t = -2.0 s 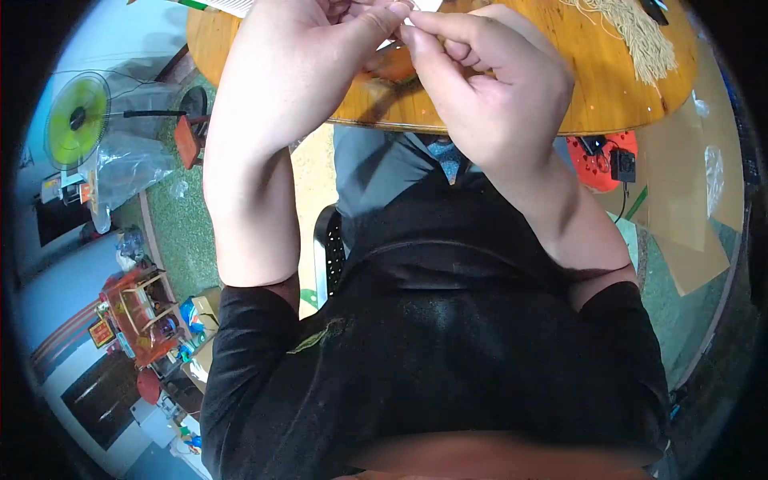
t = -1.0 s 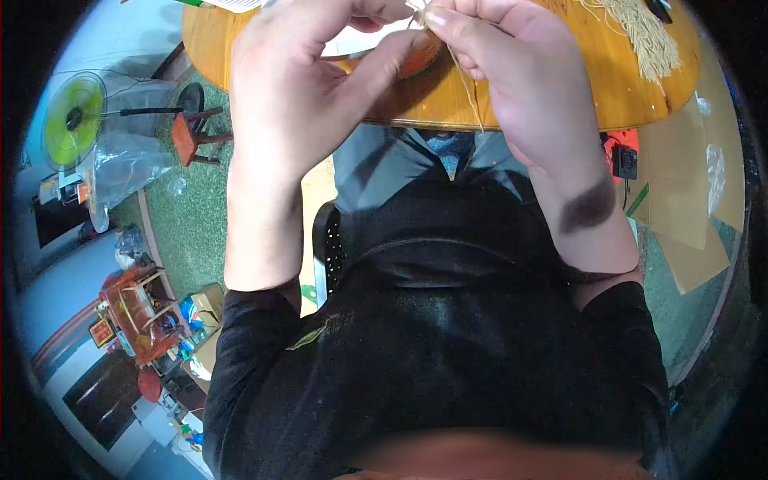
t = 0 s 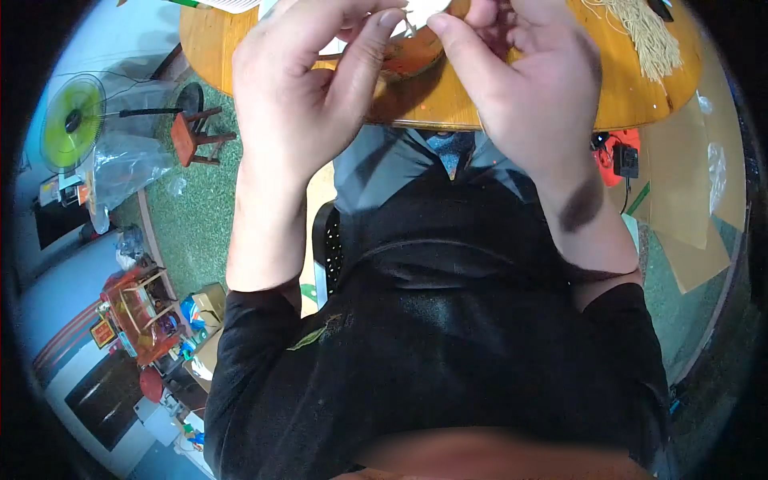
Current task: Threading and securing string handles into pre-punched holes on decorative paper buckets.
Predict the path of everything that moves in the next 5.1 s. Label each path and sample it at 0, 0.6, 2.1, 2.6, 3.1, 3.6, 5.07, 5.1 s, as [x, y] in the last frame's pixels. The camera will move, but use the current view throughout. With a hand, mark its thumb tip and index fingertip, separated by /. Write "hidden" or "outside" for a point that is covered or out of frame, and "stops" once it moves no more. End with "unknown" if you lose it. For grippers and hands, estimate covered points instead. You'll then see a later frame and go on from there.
beige string handle: [408, 24] [404, 33] [454, 52] [460, 35] [456, 41] [467, 54] [441, 25] [441, 25]
left hand: [373, 24]/[360, 21] [374, 13]/[367, 15] [395, 36]/[383, 15] [432, 20]/[432, 14] [426, 5]/[425, 5] [427, 5]/outside [422, 45]/[420, 37] [419, 45]/[418, 36]
right hand: [438, 16]/[432, 7] [426, 48]/[451, 34] outside [502, 29]/[491, 13] [457, 46]/[450, 31] [464, 31]/[450, 22] [449, 27]/[430, 20] [450, 27]/[431, 20]

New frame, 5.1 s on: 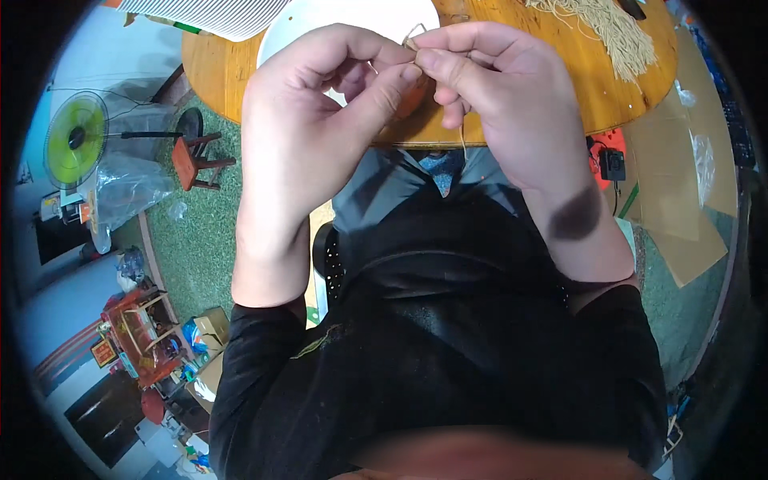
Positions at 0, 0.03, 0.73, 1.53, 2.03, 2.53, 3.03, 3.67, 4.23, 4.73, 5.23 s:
orange paper bucket with white interior: [358, 30] [358, 30] [358, 30] [358, 30] [358, 30] [358, 30] [358, 30] [358, 30] [358, 30] [345, 45] [355, 19]
beige string handle: [422, 54] [422, 54] [416, 55] [419, 71] [433, 62] [438, 73] [451, 127] [487, 86] [462, 125] [482, 111] outside
left hand: [407, 72]/[405, 66] [405, 73]/[403, 65] [402, 70]/[393, 67] [394, 65]/[387, 49] [397, 68]/[400, 49] [403, 64]/[414, 63] [391, 64]/[381, 64] [424, 104]/[444, 73] [380, 146]/[335, 151] [290, 81]/[262, 65] [416, 115]/[393, 70]
right hand: [429, 55]/[414, 50] [430, 56]/[414, 50] [427, 56]/[410, 48] [428, 61]/[409, 62] [435, 68]/[433, 57] [439, 78]/[442, 68] [482, 140]/[487, 129] [516, 100]/[520, 66] [529, 111]/[524, 103] [593, 145]/[581, 179] unknown

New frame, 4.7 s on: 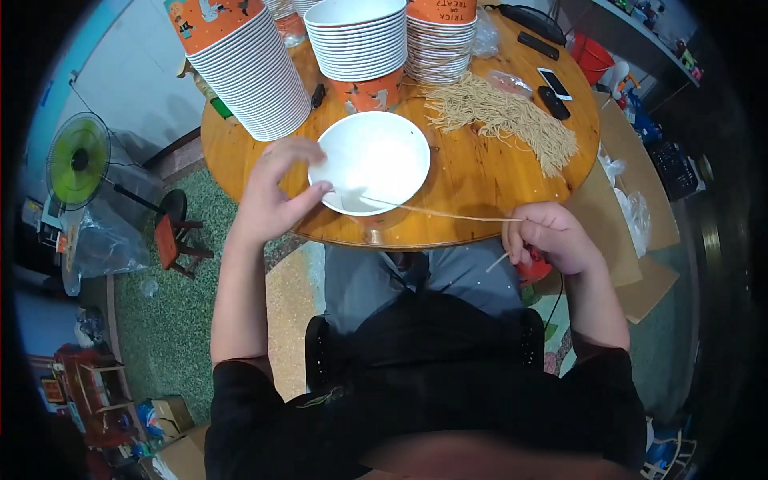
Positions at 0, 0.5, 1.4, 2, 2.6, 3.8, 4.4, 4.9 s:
orange paper bucket with white interior: [370, 170] [376, 153] [354, 170] [353, 177] [353, 177] [368, 194] [369, 194] [374, 202]
beige string handle: [450, 216] [447, 135] [446, 155] [445, 183] [422, 194] [406, 201] [406, 202] [395, 206]
left hand: [330, 188]/[315, 171] [409, 221]/[398, 191] [369, 217]/[367, 200] [414, 247]/[408, 221] [400, 254]/[398, 250] [383, 216]/[393, 192] [376, 223]/[382, 209] [370, 201]/[381, 190]
right hand: [517, 224]/[514, 248] [519, 118]/[495, 154] [481, 180]/[470, 170] [448, 220]/[437, 213] [412, 254]/[413, 238] [399, 228]/[402, 229] [396, 228]/[399, 231] [395, 220]/[396, 224]

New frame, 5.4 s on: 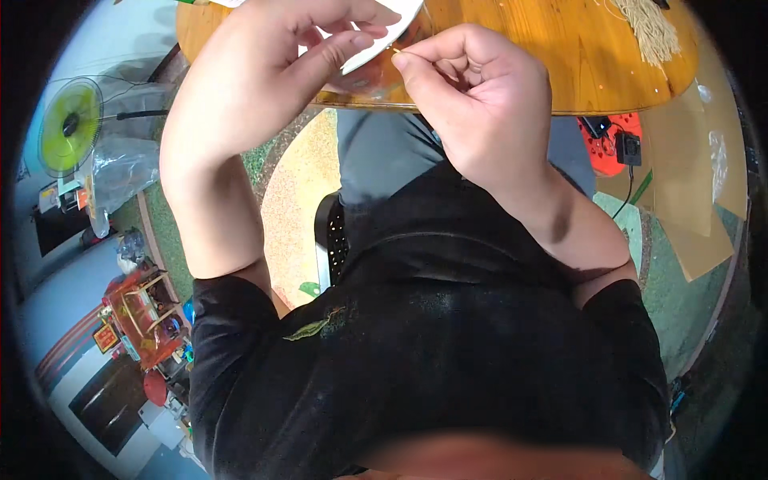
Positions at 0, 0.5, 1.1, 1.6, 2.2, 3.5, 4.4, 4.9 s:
orange paper bucket with white interior: [366, 36] [360, 29] [335, 5] [351, 3] stops
beige string handle: [402, 48] [435, 38] [440, 3] [393, 21] outside [417, 5] [421, 11] [426, 22]
left hand: [368, 40]/[389, 24] [367, 50]/[380, 42] [368, 40]/[380, 26] [373, 29]/[366, 29] [393, 19]/outside outside/[385, 13] [407, 4]/[408, 16] outside
right hand: [407, 63]/[412, 66] [436, 46]/[437, 25] outside outside [408, 7]/outside outside [436, 25]/[442, 7] [470, 50]/[480, 50]

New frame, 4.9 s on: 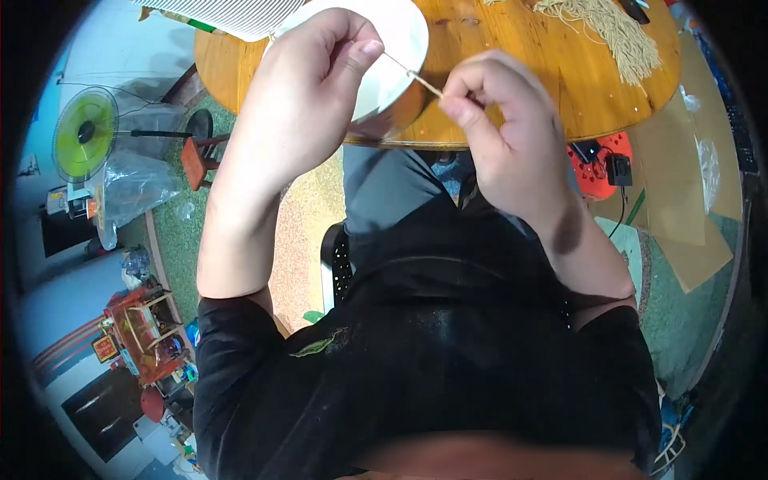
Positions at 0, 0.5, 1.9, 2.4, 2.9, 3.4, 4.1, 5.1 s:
orange paper bucket with white interior: [360, 62] [360, 62] [360, 62] [360, 62] [360, 62] [360, 62] [449, 64] hidden
beige string handle: [414, 76] [405, 81] [452, 62] [453, 65] [454, 92] [454, 98] [407, 77] hidden
left hand: [376, 43]/[372, 49] [375, 51]/[369, 51] [447, 77]/[461, 22] [459, 80]/[490, 53] [443, 71]/[452, 72] [429, 61]/[423, 56] [440, 168]/[417, 114] [427, 75]/[407, 54]
right hand: [451, 98]/[459, 98] [424, 110]/[423, 107] [471, 68]/[457, 65] [479, 85]/[474, 71] [467, 99]/[467, 91] [476, 111]/[481, 107] [555, 154]/[534, 30] unknown

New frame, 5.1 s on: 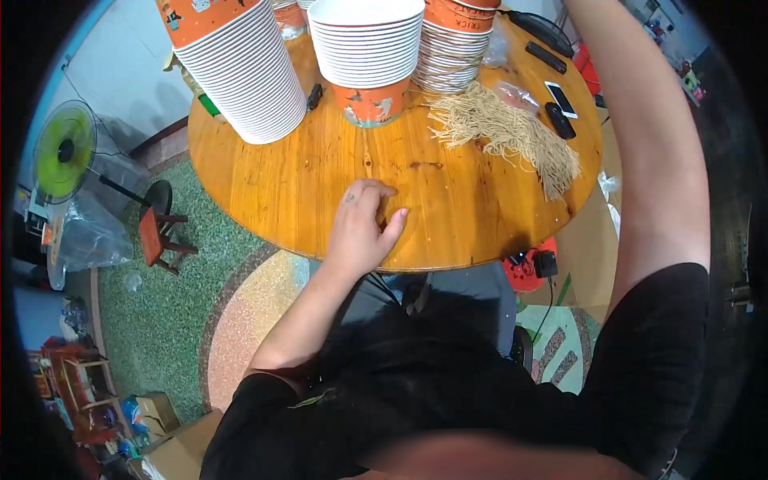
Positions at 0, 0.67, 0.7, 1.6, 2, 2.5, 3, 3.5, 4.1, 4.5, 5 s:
orange paper bucket with white interior: [366, 12] hidden hidden hidden [418, 148] [392, 186] [386, 183] [393, 183] [393, 191] [392, 188] [387, 174]
left hand: [401, 214]/[387, 195] [396, 211]/[384, 194] [397, 211]/[386, 195] [400, 211]/[389, 197] [408, 249]/[325, 175] [419, 249]/[320, 160] [407, 248]/[331, 159] [402, 232]/[407, 211] [411, 234]/[411, 221] [407, 229]/[402, 219] [401, 235]/[406, 219]
right hand: outside outside [392, 4]/outside unknown

